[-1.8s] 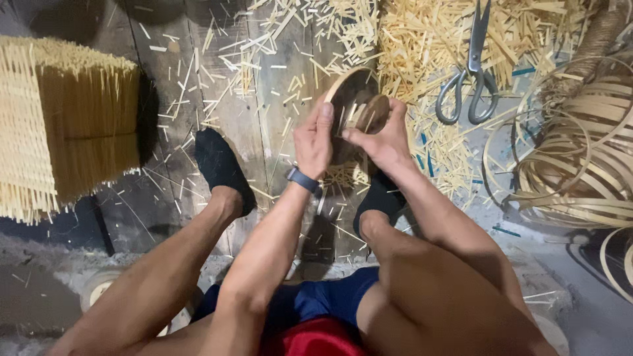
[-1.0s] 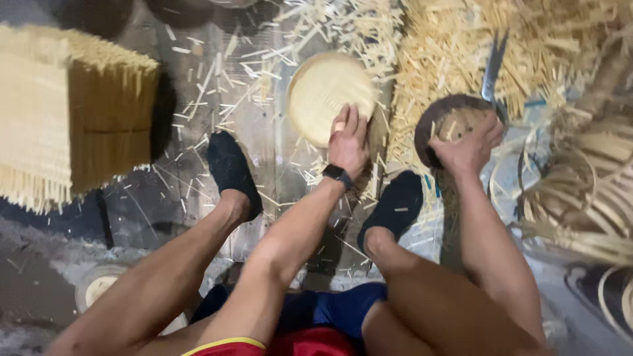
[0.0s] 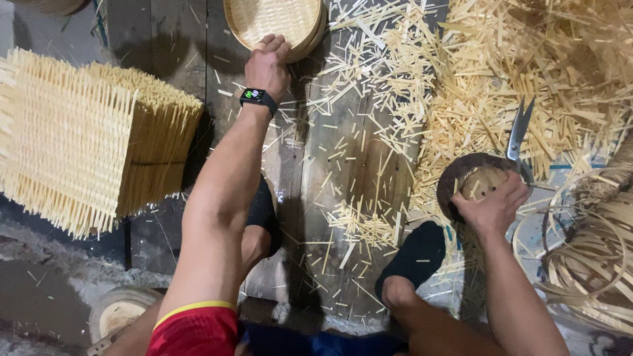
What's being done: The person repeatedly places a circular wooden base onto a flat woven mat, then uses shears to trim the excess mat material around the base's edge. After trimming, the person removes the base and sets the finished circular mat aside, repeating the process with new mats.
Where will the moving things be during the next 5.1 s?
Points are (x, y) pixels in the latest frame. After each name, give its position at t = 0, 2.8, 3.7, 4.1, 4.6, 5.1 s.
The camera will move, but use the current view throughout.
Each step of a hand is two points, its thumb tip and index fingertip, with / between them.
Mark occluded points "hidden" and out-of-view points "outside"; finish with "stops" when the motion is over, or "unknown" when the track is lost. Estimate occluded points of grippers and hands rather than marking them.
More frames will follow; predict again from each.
round wooden base with knob: (481, 186) (380, 181) (380, 181) hidden hidden hidden
round woven bamboo tray: (273, 18) (270, 38) stops
woven bamboo mat: (61, 138) (61, 138) (314, 127) (373, 173) (377, 178) (367, 203)
left hand: (277, 63)/(289, 44) (235, 33)/(223, 32) (311, 209)/(322, 181) (331, 178)/(318, 167) (337, 179)/(330, 171) (323, 149)/(293, 127)
right hand: (456, 195)/(512, 171) outside/(368, 9) (457, 187)/(430, 180) (416, 183)/(420, 177) (450, 198)/(469, 188) outside

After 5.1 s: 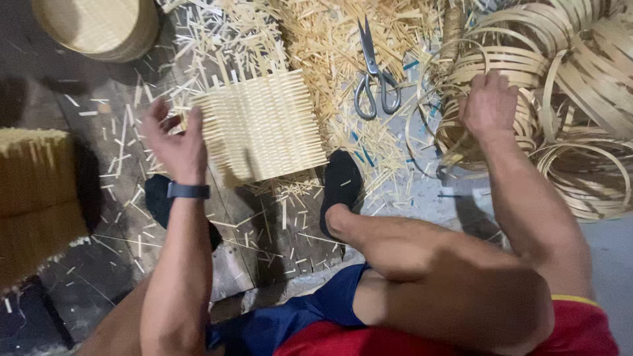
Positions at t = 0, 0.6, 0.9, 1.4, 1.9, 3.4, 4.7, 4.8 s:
thin bamboo hoop: hidden (290, 132) (310, 162) (300, 178) (255, 135) (267, 130) (274, 132) (275, 131)
left hand: (198, 112)/(161, 103) (252, 97)/(273, 85) (243, 118)/(264, 123) (210, 89)/(245, 135) (181, 93)/(190, 115) (226, 135)/(220, 135) (253, 100)/(251, 93) (253, 100)/(251, 92)
right hand: (468, 99)/(478, 94) (313, 169)/(312, 154) (266, 115)/(270, 100) (237, 133)/(247, 122) (289, 62)/(307, 100) (300, 115)/(304, 109) (277, 177)/(256, 144) (276, 177)/(258, 143)

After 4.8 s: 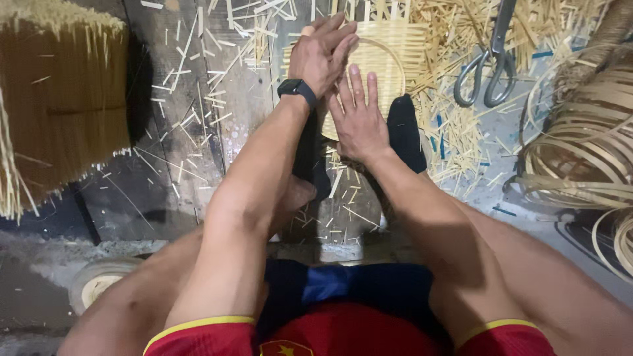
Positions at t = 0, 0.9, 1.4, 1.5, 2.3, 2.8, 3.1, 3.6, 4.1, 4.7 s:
metal shears: (493, 53) (493, 53) (493, 53) (493, 53) (493, 53) (508, 49) (504, 128) (508, 52) (426, 91) (435, 76)
woven bamboo mat: (361, 77) (370, 80) (367, 73) (367, 69) (375, 123) (445, 58) (424, 44) (416, 50) (421, 53) (407, 61)
thin bamboo hoop: (362, 87) (356, 89) (352, 89) (352, 86) (353, 76) hidden hidden hidden hidden hidden
left hand: (352, 39)/(352, 26) (353, 33)/(350, 31) (354, 27)/(342, 29) (346, 20)/(337, 21) (340, 32)/(332, 44) (333, 109)/(329, 92) (386, 109)/(351, 47) (371, 114)/(362, 54) (382, 103)/(374, 57) (367, 121)/(386, 75)
right hand: (341, 139)/(334, 94) (366, 52)/(372, 33) (373, 20)/(372, 37) (364, 14)/(366, 33) (564, 43)/(576, 59) (477, 87)/(506, 71) (487, 135)/(496, 138) (495, 56)/(510, 62) (426, 105)/(449, 88) (450, 92)/(456, 81)

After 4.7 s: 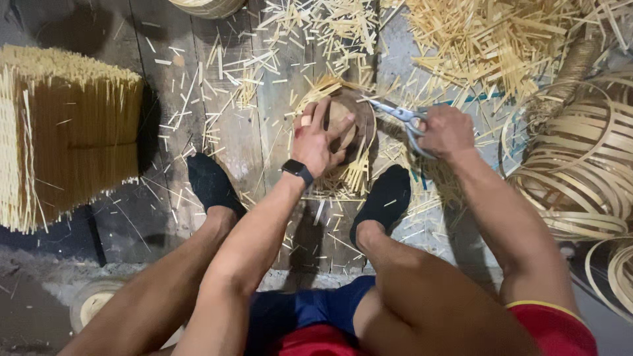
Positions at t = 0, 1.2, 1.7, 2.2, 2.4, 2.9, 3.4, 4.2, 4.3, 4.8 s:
round wooden base with knob: (340, 125) (343, 138) (340, 131) (334, 132) (340, 133) (334, 134) (336, 132) (336, 136) (337, 137) (347, 141)
metal shears: (404, 117) (400, 120) (403, 121) (399, 118) (387, 115) (394, 114) (397, 112) (423, 113) (443, 98) (459, 76)
woven bamboo mat: (338, 111) (339, 119) (334, 113) (329, 111) (330, 108) (333, 98) hidden hidden hidden hidden
thin bamboo hoop: hidden hidden hidden hidden hidden hidden (336, 132) (336, 136) (337, 137) (347, 139)
left hand: (342, 156)/(354, 117) (345, 163)/(338, 108) (361, 152)/(332, 114) (357, 151)/(322, 113) (356, 159)/(335, 115) (351, 165)/(337, 116) (356, 159)/(340, 111) (333, 176)/(358, 132) (342, 151)/(351, 111) (353, 100)/(349, 97)
right hand: (418, 130)/(425, 120) (415, 130)/(427, 126) (415, 128)/(431, 125) (411, 129)/(421, 115) (404, 128)/(415, 112) (413, 126)/(428, 119) (410, 127)/(430, 117) (421, 116)/(429, 106) (432, 109)/(445, 100) (376, 130)/(379, 133)

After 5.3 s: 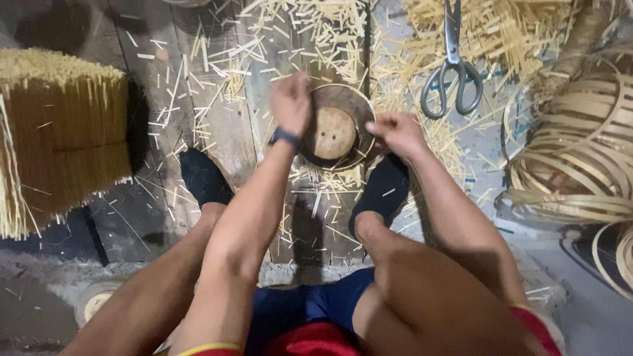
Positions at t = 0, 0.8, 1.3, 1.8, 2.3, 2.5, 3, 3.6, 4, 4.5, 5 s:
round wooden base with knob: (335, 129) (327, 130) (318, 131) (339, 133) (424, 115) (421, 117) (416, 108) (324, 98) (277, 112) stops
woven bamboo mat: hidden hidden (301, 109) (305, 116) (283, 102) (282, 47) outside outside stops
thin bamboo hoop: (335, 128) (327, 130) (310, 130) (302, 117) (279, 103) (275, 47) outside outside stops
left hand: (303, 76)/(300, 74) (306, 152)/(312, 143) (297, 140)/(294, 128) (271, 91)/(282, 94) (328, 134)/(321, 110) (284, 118)/(295, 90) (188, 1)/outside (304, 78)/(306, 79) (250, 88)/(242, 83) (16, 130)/outside outside
right hand: (370, 126)/(374, 123) (365, 147)/(364, 152) (356, 139)/(379, 110) (360, 135)/(364, 104) (414, 126)/(454, 96) (413, 124)/(453, 94) (411, 124)/(453, 92) (410, 84)/(379, 80) (339, 108)/(338, 107) (367, 121)/(363, 129) (368, 114)/(360, 118)

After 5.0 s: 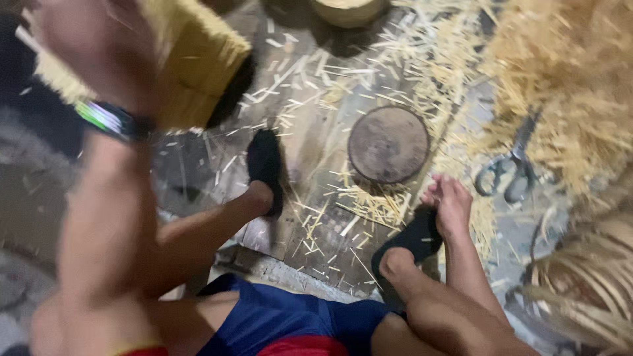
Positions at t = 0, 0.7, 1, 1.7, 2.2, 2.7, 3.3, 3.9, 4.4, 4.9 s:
woven bamboo mat: (94, 49) (401, 146) (394, 149) (412, 164) stops
thin bamboo hoop: hidden hidden hidden (516, 200) (490, 175) (455, 146) (432, 152) (410, 146) (401, 143) (403, 144)
left hand: (187, 18)/outside (364, 135)/(355, 126) (362, 138)/(347, 124) (485, 210)/(510, 192) (437, 93)/(419, 125) (386, 70)/(402, 92) (391, 76)/(399, 99) (365, 104)/(366, 103) (361, 129)/(358, 119) (363, 132)/(359, 122)
right hand: (446, 177)/(435, 177) (438, 167)/(443, 159) (490, 185)/(506, 179) (551, 247)/(551, 232) outside/(620, 196) (607, 118)/(542, 125) (551, 113)/(506, 128) (460, 151)/(467, 140) (445, 157)/(449, 152) (445, 158)/(453, 153)

